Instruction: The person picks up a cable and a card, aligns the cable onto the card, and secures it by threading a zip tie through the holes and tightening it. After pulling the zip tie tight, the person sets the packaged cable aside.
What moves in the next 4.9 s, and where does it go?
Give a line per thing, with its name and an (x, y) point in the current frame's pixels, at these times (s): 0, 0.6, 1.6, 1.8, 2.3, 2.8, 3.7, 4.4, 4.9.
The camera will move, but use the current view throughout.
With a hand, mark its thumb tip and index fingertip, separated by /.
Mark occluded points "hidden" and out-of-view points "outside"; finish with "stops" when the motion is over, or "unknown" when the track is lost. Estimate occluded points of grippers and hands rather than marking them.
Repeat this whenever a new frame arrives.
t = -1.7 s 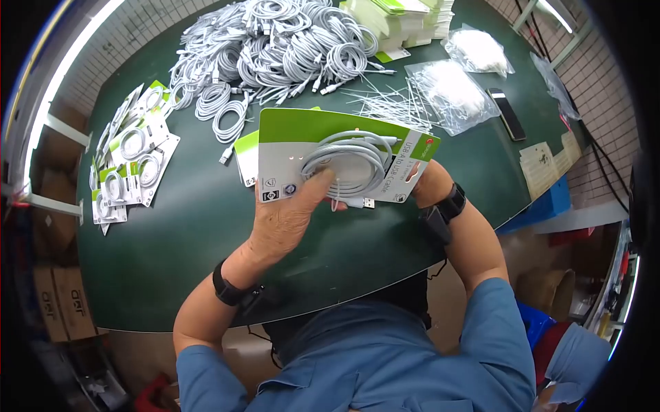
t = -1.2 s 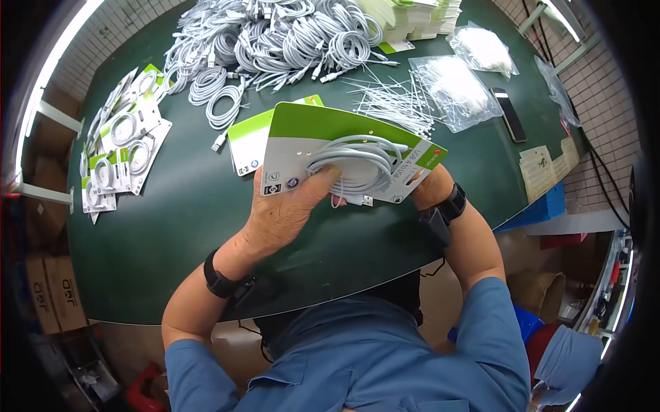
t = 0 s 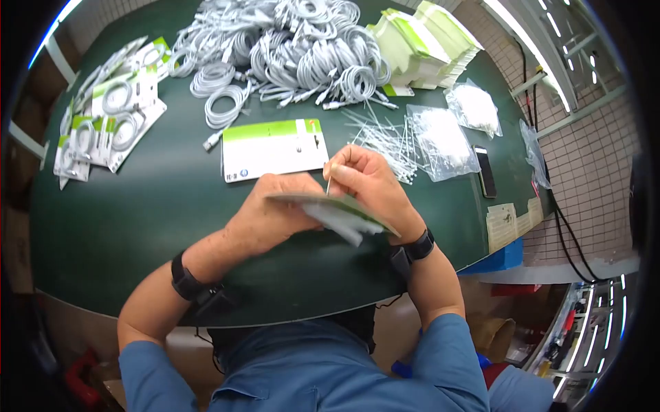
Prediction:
green and white packaging card: (330, 208) (313, 215) (320, 180) (307, 193) (305, 197) (303, 194) (306, 189) stops
coiled white USB cable: (341, 220) (330, 238) (308, 179) (297, 194) (304, 203) (302, 200) (307, 194) stops
left hand: (324, 218)/(328, 205) (316, 209)/(315, 202) (292, 177)/(317, 133) (283, 194)/(297, 172) (288, 192)/(299, 183) (282, 191)/(292, 182) (285, 190)/(289, 186) (285, 187)/(298, 173) (287, 187)/(298, 174)
right hand: (329, 169)/(330, 173) (347, 179)/(350, 181) (344, 169)/(340, 152) (332, 184)/(325, 166) (319, 187)/(322, 179) (324, 178)/(326, 169) (314, 177)/(321, 171) (320, 179)/(329, 179) (325, 182)/(331, 180)

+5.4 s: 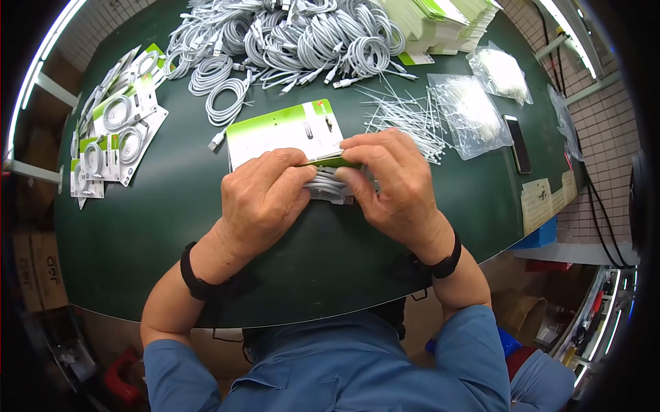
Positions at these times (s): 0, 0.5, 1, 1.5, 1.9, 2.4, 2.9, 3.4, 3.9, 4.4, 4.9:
green and white packaging card: (324, 179) (307, 162) (318, 178) (344, 207) (351, 220) (351, 221) (351, 223) (356, 222) (354, 216) stops
coiled white USB cable: (326, 184) (286, 171) (305, 186) (330, 215) (342, 228) (344, 228) (345, 230) (347, 229) stops
white zip tie: hidden hidden hidden (330, 180) (342, 190) (344, 191) (347, 191) (350, 192) (346, 190) hidden hidden
white zip tie: hidden hidden (388, 147) (395, 150) (381, 128) (373, 140) (357, 133) (368, 153) (353, 156) (344, 163) (344, 213)
left hand: (298, 183)/(306, 172) (260, 164)/(263, 152) (279, 179)/(284, 173) (307, 210)/(315, 205) (316, 223)/(326, 218) (317, 222)/(328, 219) (318, 225)/(329, 219) (319, 222)/(330, 216) (318, 219)/(330, 213) stops
right hand: (350, 165)/(353, 158) (399, 156)/(404, 150) (397, 151)/(404, 151) (399, 138)/(407, 136) (387, 131)/(384, 126) (370, 149)/(363, 140) (358, 148)/(355, 149) (366, 138)/(361, 137) (352, 145)/(350, 146) (341, 156)/(341, 157) (339, 195)/(338, 191)

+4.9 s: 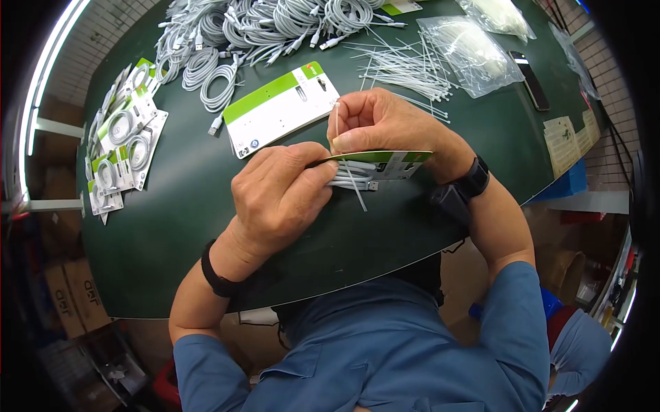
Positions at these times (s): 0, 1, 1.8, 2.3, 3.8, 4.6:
green and white packaging card: (355, 167) (357, 178) (322, 163) (325, 169) (335, 177) (340, 183)
coiled white USB cable: (350, 176) (351, 187) (316, 166) (318, 169) (331, 177) (337, 182)
white zip tie: (344, 165) hidden (305, 123) (303, 122) (318, 131) (322, 143)
left hand: (318, 174)/(326, 167) (321, 183)/(328, 176) (292, 159)/(295, 145) (298, 164)/(301, 148) (310, 167)/(313, 154) (314, 172)/(317, 160)
right hand: (334, 146)/(334, 144) (338, 159)/(327, 156) (351, 142)/(329, 130) (342, 135)/(326, 120) (322, 145)/(321, 136) (317, 129)/(322, 126)

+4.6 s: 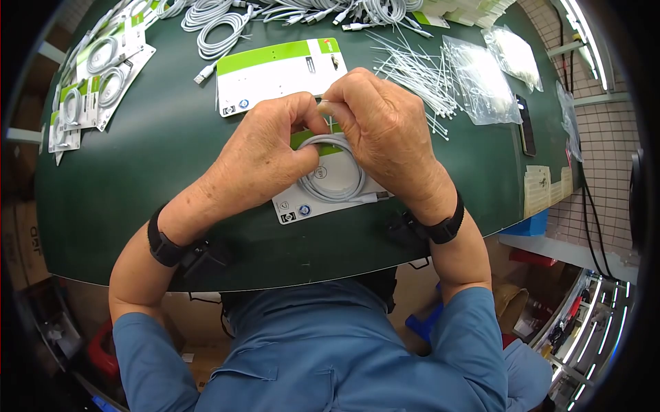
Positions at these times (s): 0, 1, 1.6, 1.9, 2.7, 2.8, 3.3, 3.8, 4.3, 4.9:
green and white packaging card: (335, 171) (341, 175) (333, 171) (330, 167) (318, 147) (318, 148) (317, 148) (315, 148) (317, 150) (326, 138)
coiled white USB cable: (332, 169) (337, 174) (328, 168) (323, 164) (313, 148) (313, 149) (312, 149) (310, 149) (312, 151) (317, 143)
white zip tie: (331, 123) (338, 122) (342, 125) (333, 158) (326, 124) (325, 125) (326, 127) (323, 126) (325, 127) (316, 117)
left hand: (309, 152)/(316, 140) (315, 155)/(322, 144) (306, 152)/(314, 140) (309, 146)/(327, 129) (284, 132)/(312, 115) (283, 133)/(312, 115) (282, 131)/(311, 113) (281, 135)/(310, 118) (282, 135)/(310, 119) (288, 127)/(312, 107)
right hand: (329, 106)/(339, 104) (331, 96)/(342, 93) (333, 124)/(317, 109) (332, 161)/(311, 147) (348, 147)/(344, 143) (344, 144)/(347, 145) (339, 142)/(349, 143) (340, 141)/(349, 145) (337, 141)/(345, 146) (372, 104)/(376, 98)

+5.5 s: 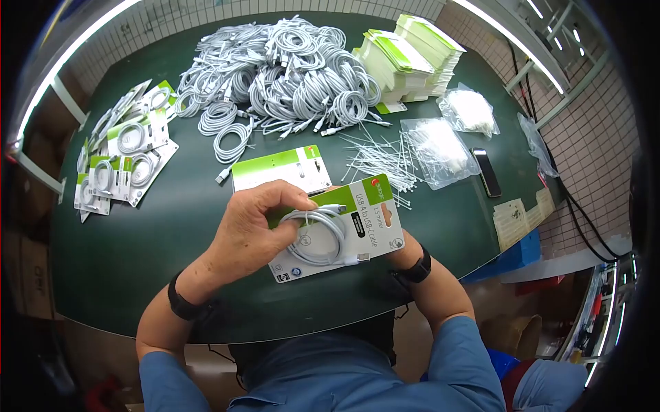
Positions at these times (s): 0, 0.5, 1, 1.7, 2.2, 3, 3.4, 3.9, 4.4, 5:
green and white packaging card: (330, 229) (334, 245) (328, 241) (306, 229) (307, 222) (311, 201) (301, 203) (307, 213) (310, 190) (301, 188)
coiled white USB cable: (315, 236) (321, 248) (328, 247) (297, 233) (303, 226) (306, 210) (299, 214) (304, 214) (314, 196) (303, 191)
white zip tie: (306, 218) (322, 212) (318, 216) hidden hidden hidden hidden hidden hidden hidden
left hand: (291, 226)/(310, 209) (299, 241)/(329, 225) (317, 246)/(324, 230) (291, 223)/(294, 211) (294, 220)/(299, 214) (299, 206)/(300, 198) (288, 206)/(293, 198) (295, 206)/(298, 189) (308, 196)/(269, 148) (294, 186)/(287, 168)
right hand: (363, 209)/(330, 198) (328, 210)/(327, 206) (324, 207)/(324, 206) (326, 219)/(320, 208) (321, 206)/(321, 199) (318, 206)/(316, 195) (312, 207)/(306, 193) (314, 207)/(302, 180) (330, 193)/(327, 157) (320, 192)/(322, 169)

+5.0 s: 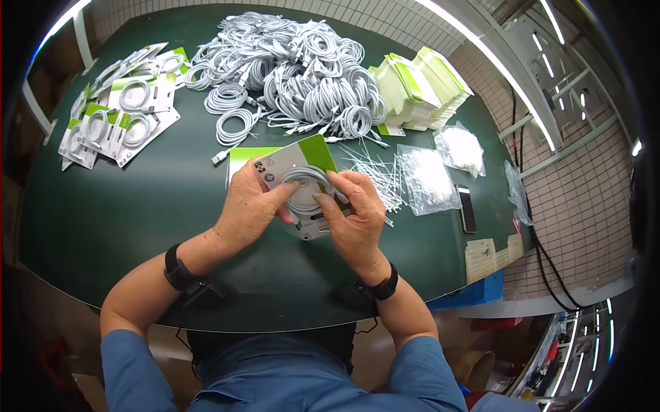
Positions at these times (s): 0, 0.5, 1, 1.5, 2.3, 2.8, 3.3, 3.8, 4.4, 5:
green and white packaging card: (302, 186) (305, 192) (302, 190) (291, 195) (298, 189) (282, 144) (286, 159) (287, 166) (294, 174) (294, 175)
coiled white USB cable: (304, 190) (308, 195) (304, 188) (294, 190) (301, 195) (287, 152) (293, 166) (296, 169) hidden hidden
left hand: (297, 183)/(292, 164) (301, 188)/(298, 167) (297, 176)/(293, 162) (288, 178)/(285, 170) (291, 172)/(294, 165) (266, 152)/(268, 135) (281, 169)/(277, 153) (284, 173)/(282, 161) (290, 194)/(290, 178) (291, 198)/(290, 188)
right hand: (319, 194)/(328, 172) (327, 193)/(331, 177) (330, 193)/(353, 162) (307, 225)/(294, 211) (365, 188)/(368, 180) (366, 206)/(372, 203) (379, 216)/(383, 214) (374, 202)/(373, 202) (361, 180)/(354, 174) (355, 185)/(351, 178)

